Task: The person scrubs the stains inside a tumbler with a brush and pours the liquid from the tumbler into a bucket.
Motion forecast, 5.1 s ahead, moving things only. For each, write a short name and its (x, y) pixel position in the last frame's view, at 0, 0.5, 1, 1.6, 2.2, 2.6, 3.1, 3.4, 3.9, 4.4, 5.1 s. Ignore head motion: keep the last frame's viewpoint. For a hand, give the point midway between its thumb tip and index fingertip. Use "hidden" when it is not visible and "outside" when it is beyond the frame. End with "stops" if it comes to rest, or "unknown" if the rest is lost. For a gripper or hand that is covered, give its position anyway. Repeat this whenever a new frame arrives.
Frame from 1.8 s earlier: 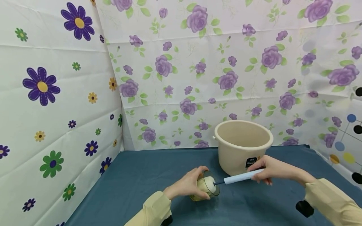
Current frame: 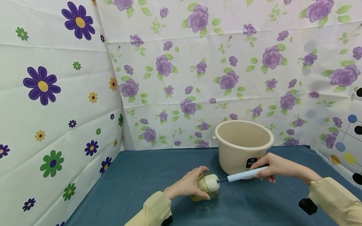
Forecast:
sponge brush with light blue handle: (235, 177) (237, 180) (236, 179) (237, 176) (239, 179) (238, 174) (241, 176) (243, 178) (241, 174) (240, 171) (243, 176)
right hand: (249, 171) (252, 174) (252, 171) (252, 169) (255, 172) (254, 167) (257, 168) (258, 169) (257, 166) (256, 164) (258, 167)

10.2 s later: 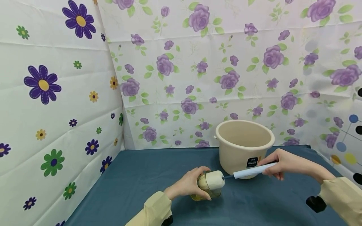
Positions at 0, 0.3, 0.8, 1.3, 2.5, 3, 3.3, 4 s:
sponge brush with light blue handle: (240, 175) (240, 174) (241, 178) (239, 178) (240, 179) (235, 181) (233, 181) (233, 179)
right hand: (257, 167) (256, 167) (257, 170) (255, 170) (256, 171) (250, 173) (247, 174) (246, 173)

